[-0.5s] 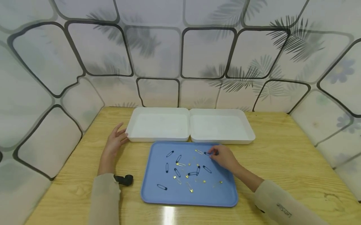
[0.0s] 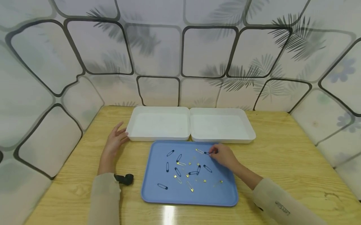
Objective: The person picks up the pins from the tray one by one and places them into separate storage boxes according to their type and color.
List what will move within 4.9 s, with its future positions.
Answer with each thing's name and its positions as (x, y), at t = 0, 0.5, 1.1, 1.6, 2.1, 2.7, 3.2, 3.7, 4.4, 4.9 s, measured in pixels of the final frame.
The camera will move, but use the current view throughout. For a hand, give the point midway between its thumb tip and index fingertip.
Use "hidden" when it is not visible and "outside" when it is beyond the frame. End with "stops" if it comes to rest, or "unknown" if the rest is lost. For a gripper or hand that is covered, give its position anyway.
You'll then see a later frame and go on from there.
black safety pin: (208, 153) (208, 154) (208, 147) (202, 139) (192, 131) (179, 124) (170, 119) (165, 121) (166, 125) (166, 125)
right hand: (211, 154) (210, 154) (210, 148) (204, 140) (194, 131) (180, 124) (171, 119) (166, 121) stops

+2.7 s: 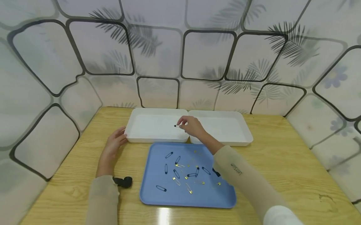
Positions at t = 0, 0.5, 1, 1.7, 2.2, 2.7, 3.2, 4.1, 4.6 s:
black safety pin: (178, 126) (170, 121) (164, 123) (165, 126) stops
right hand: (179, 126) (170, 120) (165, 122) (166, 126) (166, 124) (170, 122) (175, 119) (197, 146) (207, 161)

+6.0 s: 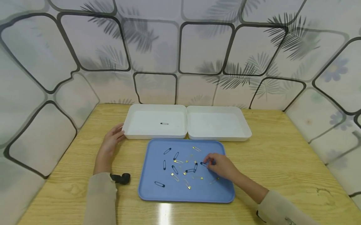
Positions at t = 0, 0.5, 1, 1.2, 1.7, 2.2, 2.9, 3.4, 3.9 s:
black safety pin: (204, 165) (204, 164) (204, 155) (204, 151) (200, 140) (191, 133) (176, 123) (170, 120) (163, 120)
right hand: (206, 165) (205, 164) (205, 155) (206, 151) (201, 140) (193, 132) (177, 123) (171, 120) (164, 121)

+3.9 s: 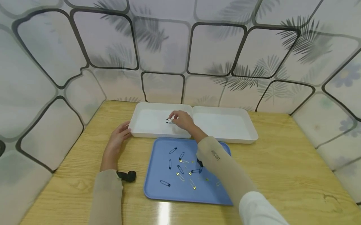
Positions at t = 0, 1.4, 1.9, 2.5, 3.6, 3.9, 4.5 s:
right hand: (171, 120) (172, 121) (174, 121) (181, 125) (180, 151) stops

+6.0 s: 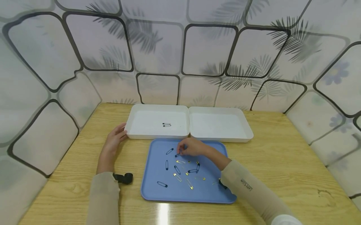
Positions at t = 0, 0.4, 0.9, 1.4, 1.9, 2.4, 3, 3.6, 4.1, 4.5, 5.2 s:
black safety pin: (178, 154) (178, 150) (177, 139) (171, 123) (167, 119) (165, 124) (166, 127) stops
right hand: (179, 154) (180, 149) (179, 138) (173, 124) (169, 119) (167, 124) (168, 123) (169, 123) (169, 133) (168, 142) (169, 148)

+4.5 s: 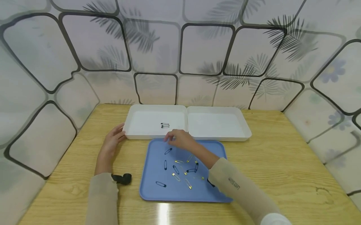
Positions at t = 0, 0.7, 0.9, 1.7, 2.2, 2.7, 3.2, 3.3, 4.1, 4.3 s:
black safety pin: (168, 151) (168, 151) (168, 151) (167, 150) (167, 150) (168, 150) (168, 140) (168, 137) (165, 125) (165, 125)
right hand: (167, 142) (168, 148) (168, 148) (168, 150) (169, 150) (170, 149) (170, 140) (169, 138) (167, 125) (166, 126)

